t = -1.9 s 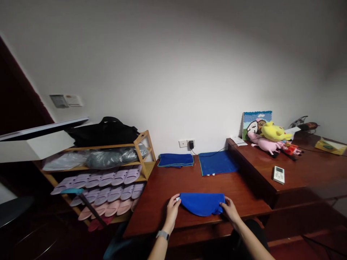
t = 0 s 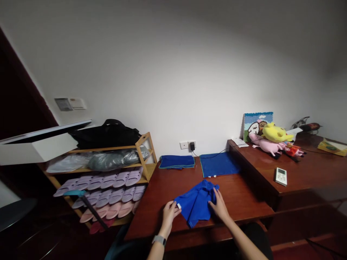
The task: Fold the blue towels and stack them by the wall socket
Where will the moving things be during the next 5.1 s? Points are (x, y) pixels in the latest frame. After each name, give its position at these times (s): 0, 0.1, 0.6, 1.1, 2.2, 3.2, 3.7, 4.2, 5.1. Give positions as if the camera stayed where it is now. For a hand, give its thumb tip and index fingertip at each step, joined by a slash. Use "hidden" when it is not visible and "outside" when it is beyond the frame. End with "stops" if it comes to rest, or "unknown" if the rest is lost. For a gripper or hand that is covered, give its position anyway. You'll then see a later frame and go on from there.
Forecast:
blue towel with white tag: (197, 202) (197, 202) (195, 202) (192, 208) (199, 216) (195, 200) (195, 203) (192, 205) (196, 205)
left hand: (177, 198)/(177, 201) (177, 200)/(177, 203) (171, 192)/(170, 193) (160, 193)/(162, 191) (130, 196)/(127, 197) (144, 226)/(148, 223) (136, 241)/(145, 234) unknown
right hand: (209, 199)/(212, 187) (209, 207)/(210, 196) (208, 209)/(208, 211) unknown

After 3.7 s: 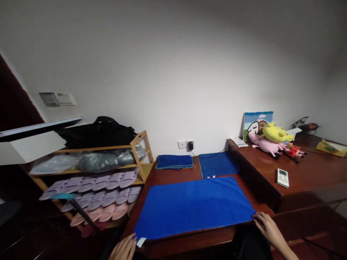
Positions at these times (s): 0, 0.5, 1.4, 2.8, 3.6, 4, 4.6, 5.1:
right hand: (254, 219)/(252, 218) (225, 188)/(222, 186) (229, 184)/(231, 179) (222, 181)/(225, 176) (228, 184)/(229, 178) (228, 182)/(230, 176) (202, 188)/(203, 181) (231, 183)/(233, 178)

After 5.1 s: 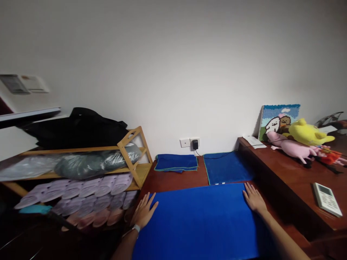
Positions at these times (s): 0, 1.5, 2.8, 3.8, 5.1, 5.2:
left hand: (156, 202)/(154, 193) (154, 204)/(154, 194) (152, 216)/(154, 205) (152, 232)/(153, 216) stops
right hand: (244, 192)/(245, 184) (237, 189)/(237, 181) (198, 207)/(199, 194) (256, 212)/(255, 201) (221, 209)/(224, 196) (206, 210)/(208, 197)

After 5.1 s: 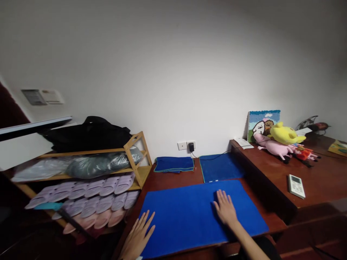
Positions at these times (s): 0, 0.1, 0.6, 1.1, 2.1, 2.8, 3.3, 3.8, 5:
left hand: (153, 226)/(154, 212) (153, 227)/(154, 213) (151, 229)/(153, 214) (155, 201)/(154, 194) stops
right hand: (214, 202)/(217, 192) (201, 204)/(203, 193) (237, 194)/(239, 187) (198, 191)/(198, 183) (208, 188)/(208, 181) (236, 188)/(237, 181) (193, 196)/(193, 187) (236, 188)/(236, 182) (223, 189)/(223, 183)

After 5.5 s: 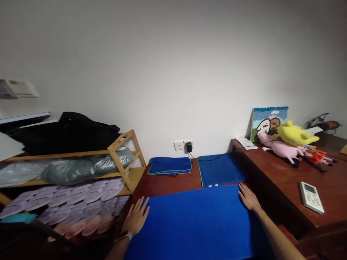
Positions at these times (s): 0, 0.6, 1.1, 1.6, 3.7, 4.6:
blue towel with white tag: (194, 222) (193, 223) (190, 219) (188, 225) (157, 235) (170, 243)
left hand: (147, 208)/(148, 198) outside/(265, 249) unknown
right hand: (238, 191)/(238, 184) (241, 185)/(238, 185) (241, 184)/(238, 183) (236, 181)/(234, 179) (143, 189)/(145, 190) (224, 197)/(221, 193)

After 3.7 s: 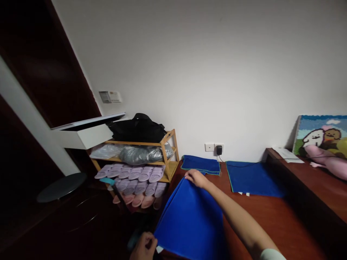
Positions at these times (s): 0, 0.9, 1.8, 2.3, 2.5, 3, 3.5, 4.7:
blue towel with white tag: (191, 219) (214, 224) (212, 219) (209, 218) (203, 223) (207, 221) (206, 220) (209, 219)
left hand: (155, 237)/(154, 240) (176, 195)/(171, 189) (197, 189)/(200, 188) (199, 212)/(197, 200) (196, 224)/(191, 219) (216, 219)/(216, 206) (216, 212)/(216, 201) (202, 193)/(202, 184)
right hand: (184, 176)/(185, 178) (276, 194)/(269, 192) (232, 185)/(231, 184) (219, 221)/(217, 206) (220, 210)/(216, 197) (229, 210)/(229, 199) (228, 203)/(229, 194) (227, 201)/(229, 192)

